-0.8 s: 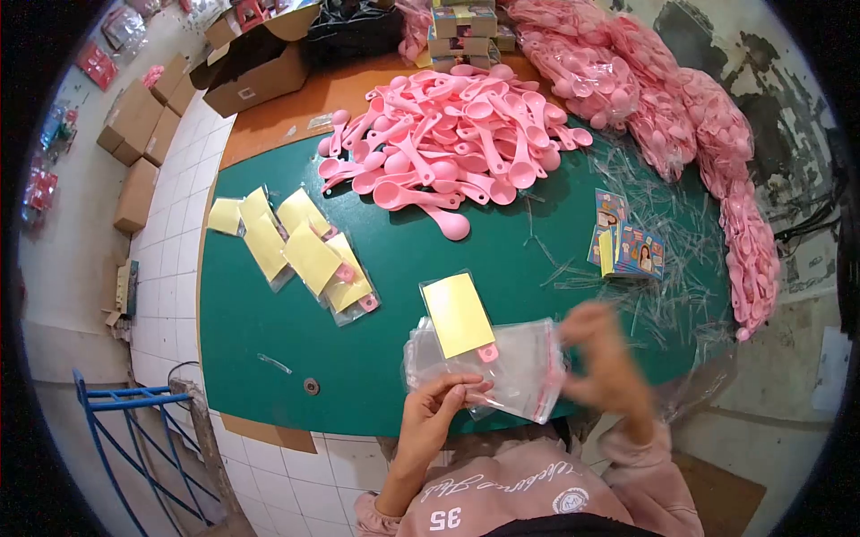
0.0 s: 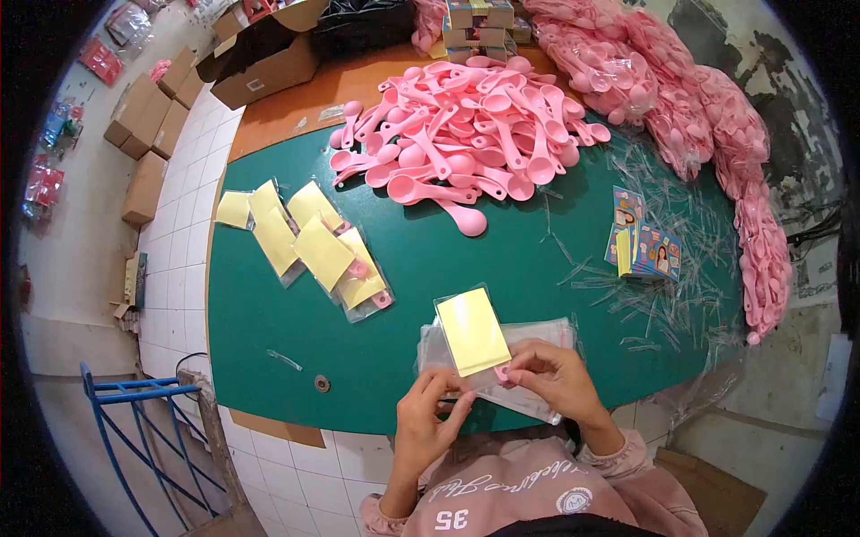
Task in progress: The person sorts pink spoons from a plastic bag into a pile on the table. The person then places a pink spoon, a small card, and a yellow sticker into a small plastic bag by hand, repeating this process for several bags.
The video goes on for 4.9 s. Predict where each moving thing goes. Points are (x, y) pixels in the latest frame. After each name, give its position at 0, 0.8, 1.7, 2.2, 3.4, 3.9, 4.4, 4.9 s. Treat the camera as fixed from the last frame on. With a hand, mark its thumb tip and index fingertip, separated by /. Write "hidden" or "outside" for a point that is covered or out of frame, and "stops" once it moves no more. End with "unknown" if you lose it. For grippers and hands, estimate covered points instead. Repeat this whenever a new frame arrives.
clear packet with yellow card and pink spoon: (474, 344) (448, 337) (323, 293) stops
pink plastic spoon: hidden hidden (483, 228) (567, 273) (555, 282) (516, 324) (477, 347) (476, 347)
small clear plastic bag: hidden hidden (499, 353) (482, 343) (473, 345) (485, 342) (497, 328) (498, 331)
left hand: (470, 394)/(463, 388) (439, 373)/(426, 338) (515, 336)/(511, 320) (499, 310)/(497, 292) (495, 304)/(488, 272) (511, 304)/(515, 288) (492, 285)/(520, 297) (499, 289)/(523, 296)
right hand: (510, 377)/(507, 370) (510, 353)/(505, 333) (509, 233)/(512, 218) (605, 243)/(609, 232) (601, 264)/(606, 256) (557, 281)/(563, 268) (618, 295)/(614, 264) (680, 256)/(688, 249)

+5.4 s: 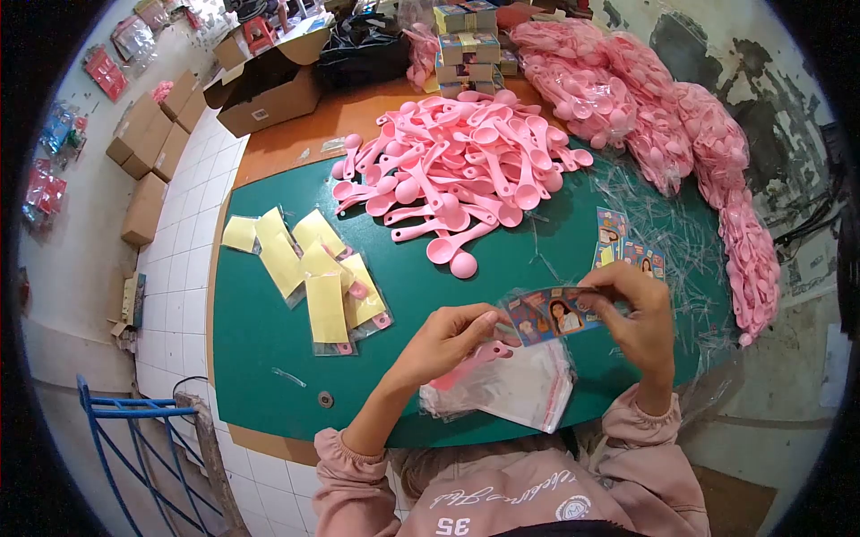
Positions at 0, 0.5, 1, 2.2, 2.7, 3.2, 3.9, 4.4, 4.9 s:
pink plastic spoon: (470, 365) (482, 379) (484, 378) (503, 354) (511, 352) (513, 353) stops
small clear plastic bag: (486, 352) (490, 362) (495, 359) (485, 338) (493, 333) (489, 330) (496, 337) stops
printed card with yellow back: (552, 314) (527, 350) (516, 348) (482, 318) (491, 311) (485, 313) (492, 320) stops
left hand: (497, 315)/(511, 326) (514, 346)/(510, 284) (508, 348)/(506, 347) (486, 373)/(456, 330) (497, 407)/(457, 345) (471, 398)/(448, 349) (490, 386)/(492, 351) (483, 378)/(502, 373) (480, 392)/(482, 370)
right hand: (590, 295)/(590, 281) (528, 354)/(520, 334) (551, 349)/(545, 337) (528, 385)/(513, 343) (515, 345)/(511, 319) (491, 406)/(493, 389) (532, 415)/(538, 397) (658, 314)/(666, 274) (537, 373)/(537, 357)

